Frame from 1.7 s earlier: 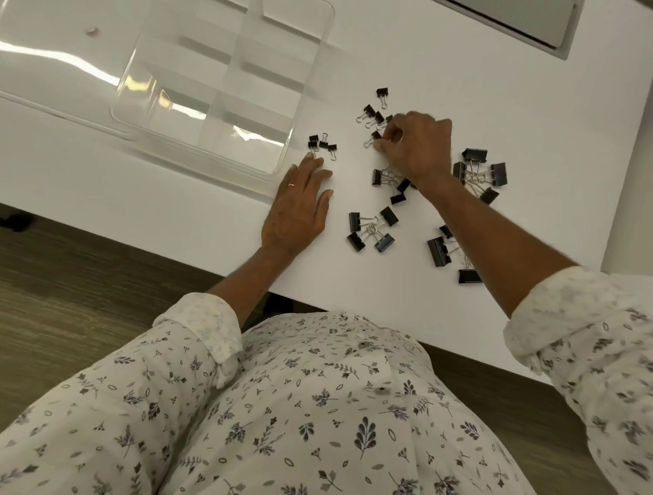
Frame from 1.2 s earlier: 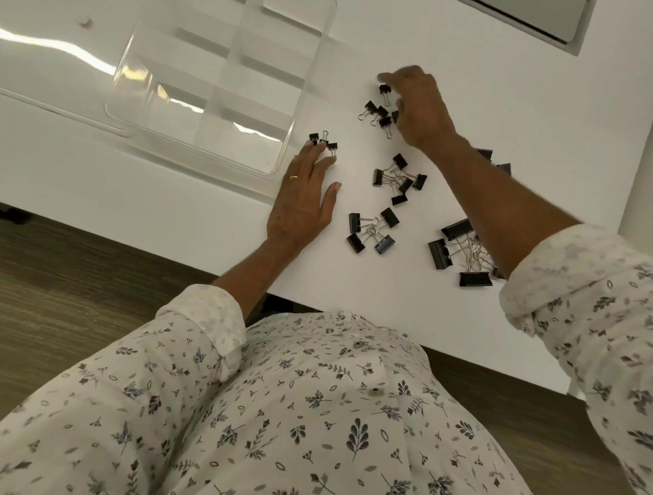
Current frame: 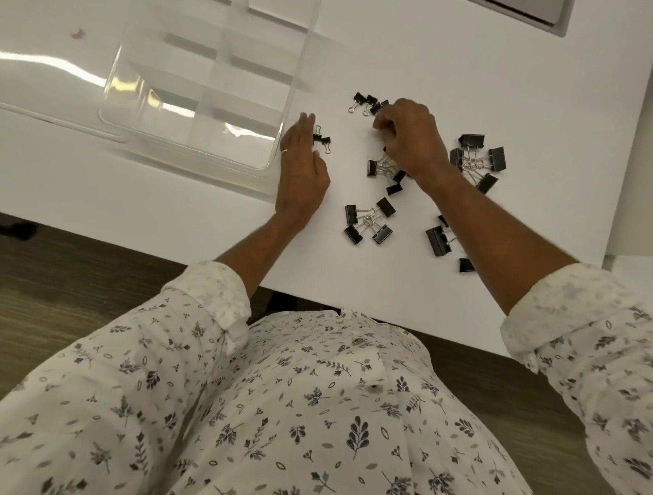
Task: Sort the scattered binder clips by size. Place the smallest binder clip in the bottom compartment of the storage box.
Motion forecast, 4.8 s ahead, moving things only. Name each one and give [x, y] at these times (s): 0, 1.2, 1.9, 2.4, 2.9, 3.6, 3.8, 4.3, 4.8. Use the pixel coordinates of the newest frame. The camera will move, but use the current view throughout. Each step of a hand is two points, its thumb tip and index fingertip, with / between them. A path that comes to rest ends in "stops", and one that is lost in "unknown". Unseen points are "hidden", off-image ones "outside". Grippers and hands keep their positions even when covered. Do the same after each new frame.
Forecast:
tiny black binder clips: hidden [311, 161] [316, 171] [322, 166] [255, 126] [234, 144] [228, 148] stops
tiny black binder clips: [323, 140] [324, 165] [334, 167] [350, 156] [310, 150] [248, 149] stops
left hand: [310, 159]/[307, 123] [311, 173]/[310, 136] [312, 179]/[321, 151] [318, 176]/[327, 148] [233, 128]/[229, 104] [212, 111]/[224, 99] [265, 143]/[276, 130] [358, 243]/[362, 211] [352, 251]/[347, 233]
right hand: [388, 130]/[377, 129] [332, 174]/[328, 155] [332, 172]/[335, 162] [351, 158]/[349, 149] [305, 124]/[285, 128] [305, 134]/[290, 116] [357, 168]/[344, 150] [387, 245]/[389, 229] [372, 254]/[382, 241]

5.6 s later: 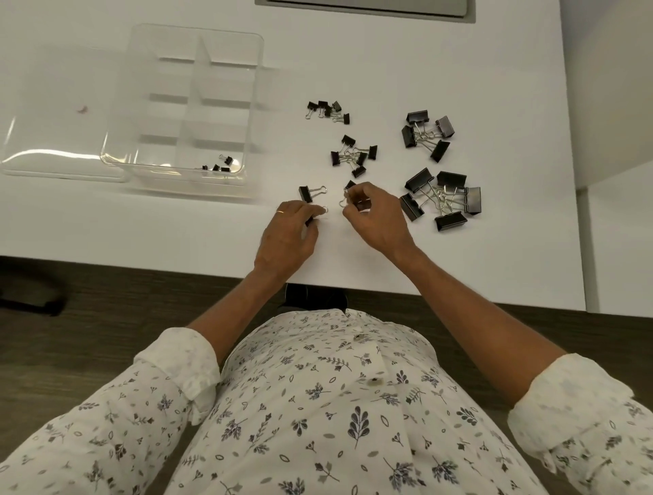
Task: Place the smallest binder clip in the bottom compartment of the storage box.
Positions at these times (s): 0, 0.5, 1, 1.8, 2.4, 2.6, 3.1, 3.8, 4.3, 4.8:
medium black binder clip: [311, 218] [279, 205] [208, 120] [206, 113] stops
medium black binder clip: [362, 204] [320, 195] [247, 119] [228, 119] stops
medium black binder clip: [305, 194] [305, 194] [305, 194] [305, 194] [317, 210] [317, 215] [299, 197] [213, 105] [221, 105] [228, 105]
medium black binder clip: [350, 186] [350, 186] [350, 186] [350, 186] [352, 207] [353, 209] [339, 177] [254, 113] [246, 110] [246, 110]
left hand: [314, 221]/[318, 208] [283, 183]/[288, 183] [180, 76]/[205, 93] [278, 144]/[287, 142] [317, 218]/[314, 205] [325, 220]/[314, 212] [293, 185]/[301, 186] [194, 89]/[203, 89] [208, 84]/[214, 77] [318, 164]/[325, 150]
right hand: [349, 205]/[349, 197] [323, 184]/[312, 179] [239, 87]/[231, 101] [333, 155]/[331, 150] [361, 221]/[349, 203] [352, 217]/[350, 201] [340, 174]/[333, 170] [242, 103]/[237, 99] [285, 106]/[276, 99] [347, 206]/[351, 189]

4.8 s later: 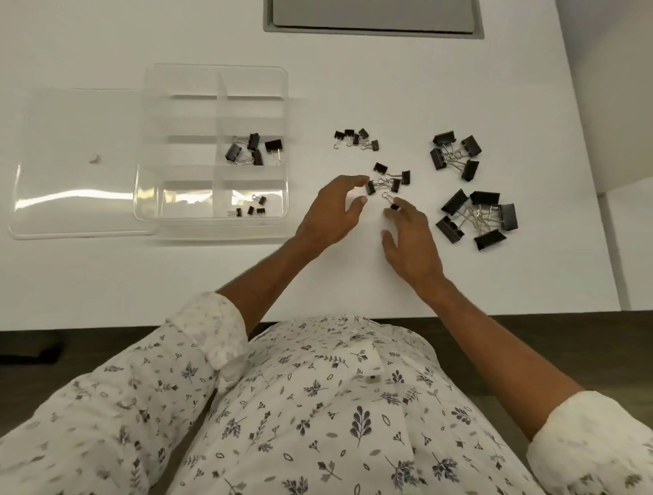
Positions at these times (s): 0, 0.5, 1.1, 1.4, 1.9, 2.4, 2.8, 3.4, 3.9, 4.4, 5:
smallish black binder clip: [370, 188] [358, 209] [357, 214] [346, 207] [338, 206] [338, 208] [325, 163] [235, 92] [238, 100] [241, 108] [241, 108]
pair of smallish black binder clips: [395, 196] [394, 207] [389, 210] [383, 212] [380, 215] [384, 206] [370, 171] [288, 103] [271, 102] stops
smallish black binder clip: [381, 168] [381, 168] [381, 168] [381, 168] [381, 168] [381, 168] [381, 168] [381, 168] [381, 168] [381, 168] [369, 176]
smallish black binder clip: [405, 178] [405, 178] [405, 178] [405, 178] [405, 178] [405, 178] [405, 178] [405, 178] [405, 178] [405, 178] [402, 191]
left hand: [361, 199]/[364, 182] [357, 217]/[357, 209] [364, 222]/[362, 213] [357, 213]/[355, 202] [343, 211]/[344, 202] [351, 217]/[346, 207] [325, 170]/[329, 157] [228, 83]/[231, 83] [236, 69]/[242, 74] [336, 146]/[337, 137] [357, 194]/[385, 166]
right hand: [388, 234]/[389, 216] [409, 212]/[401, 188] [391, 220]/[389, 204] [381, 223]/[384, 204] [387, 219]/[391, 214] [389, 197]/[387, 198] [382, 167]/[372, 163] [287, 95]/[275, 88] [283, 91]/[274, 86] [402, 161]/[392, 147] [405, 204]/[400, 196]

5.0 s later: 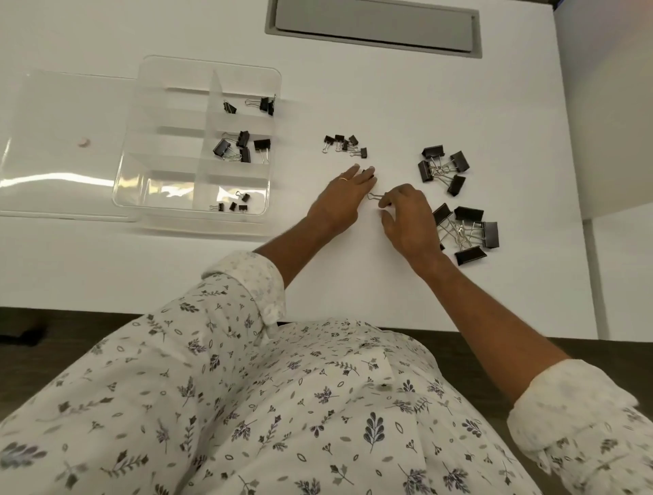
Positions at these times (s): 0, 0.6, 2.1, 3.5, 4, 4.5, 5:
smallish black binder clip: [355, 182] [345, 188] [238, 98] stops
smallish black binder clip: [387, 200] [382, 196] [227, 104] stops
pair of small black binder clips: [334, 140] [334, 140] hidden [334, 142] [321, 157] [329, 149] [329, 151]
pair of small black binder clips: [355, 150] [355, 150] hidden [361, 160] [362, 172] [342, 156] [353, 176]
small black binder clip: [353, 141] [353, 141] [353, 141] [353, 141] [353, 141] [353, 141] [363, 162]
left hand: [341, 200]/[371, 174] [346, 198]/[346, 177] [205, 66]/[213, 62] [325, 165]/[330, 152] [316, 165]/[320, 157] [321, 158]/[333, 132] [328, 156]/[330, 145]
right hand: [387, 213]/[384, 205] [384, 206]/[383, 190] [292, 78]/[284, 84] [365, 176]/[363, 154] [364, 176]/[362, 173] [348, 174]/[349, 149] [364, 183]/[357, 164]

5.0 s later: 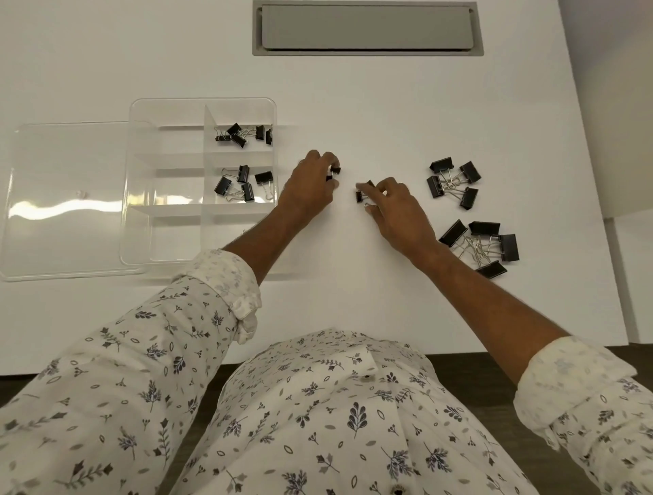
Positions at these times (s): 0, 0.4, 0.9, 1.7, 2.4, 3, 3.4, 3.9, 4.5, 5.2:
pair of small black binder clips: [333, 173] [335, 173] [329, 188] [334, 184] [232, 122] [186, 137] stops
pair of small black binder clips: [360, 197] [363, 206] [369, 215] [379, 203] [292, 146] [194, 132] [196, 141] stops
small black binder clip: [369, 184] [363, 180] [363, 180] [363, 180] [363, 180] [363, 180] [363, 180] [361, 187] [359, 195] [339, 197]
left hand: [333, 182]/[334, 169] [334, 187]/[335, 169] [335, 197]/[326, 191] [344, 188]/[334, 187] [229, 128]/[228, 126] [154, 113]/[155, 109] [155, 105]/[169, 108] [290, 157]/[288, 143] [326, 270]/[325, 239] [267, 319]/[263, 280]
right hand: [373, 207]/[364, 187] [371, 208]/[366, 207] [378, 218]/[371, 215] [375, 205]/[373, 200] [292, 144]/[280, 143] [177, 101]/[174, 104] [219, 114]/[213, 108] [342, 154]/[333, 140] [368, 221]/[354, 207] [331, 212]/[327, 207]

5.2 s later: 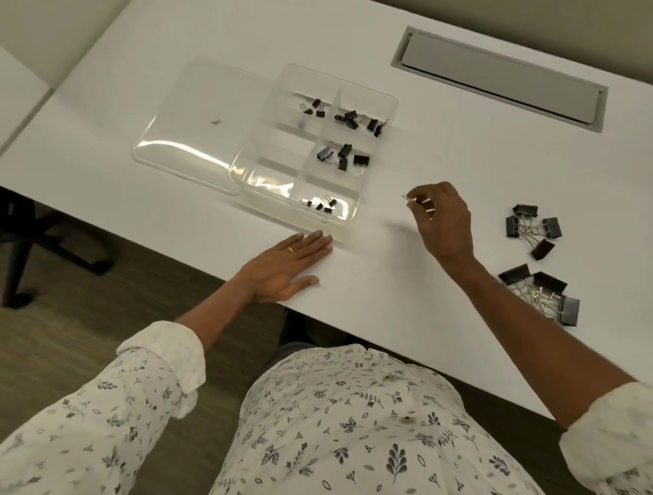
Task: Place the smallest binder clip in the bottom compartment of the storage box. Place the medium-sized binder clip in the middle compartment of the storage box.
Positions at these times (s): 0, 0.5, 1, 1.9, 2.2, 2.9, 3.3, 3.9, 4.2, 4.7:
small black binder clip: [420, 200] [346, 126] [316, 113] stops
large black binder clip: hidden hidden hidden [509, 300] [509, 300] [500, 302] [493, 285] [469, 269] [437, 240] [318, 140]
large black binder clip: [545, 322] [545, 322] [545, 322] [545, 322] [541, 322] [533, 323] [546, 326] [521, 335] [470, 288] [344, 170]
left hand: [317, 275]/[328, 241] [316, 278]/[329, 243] [314, 272]/[328, 242] [395, 291]/[409, 259] [457, 312]/[472, 281] [501, 311]/[501, 298] [503, 290]/[504, 289] [467, 263]/[474, 276] [434, 227]/[448, 237] [318, 131]/[324, 145]
right hand: [414, 204]/[412, 198] [339, 126]/[338, 119] [334, 91]/[328, 81] [465, 233]/[465, 217] [536, 304]/[544, 286] [519, 319]/[533, 316] [533, 310]/[530, 301] [530, 315]/[516, 317] [486, 284]/[473, 278] [348, 155]/[341, 161]

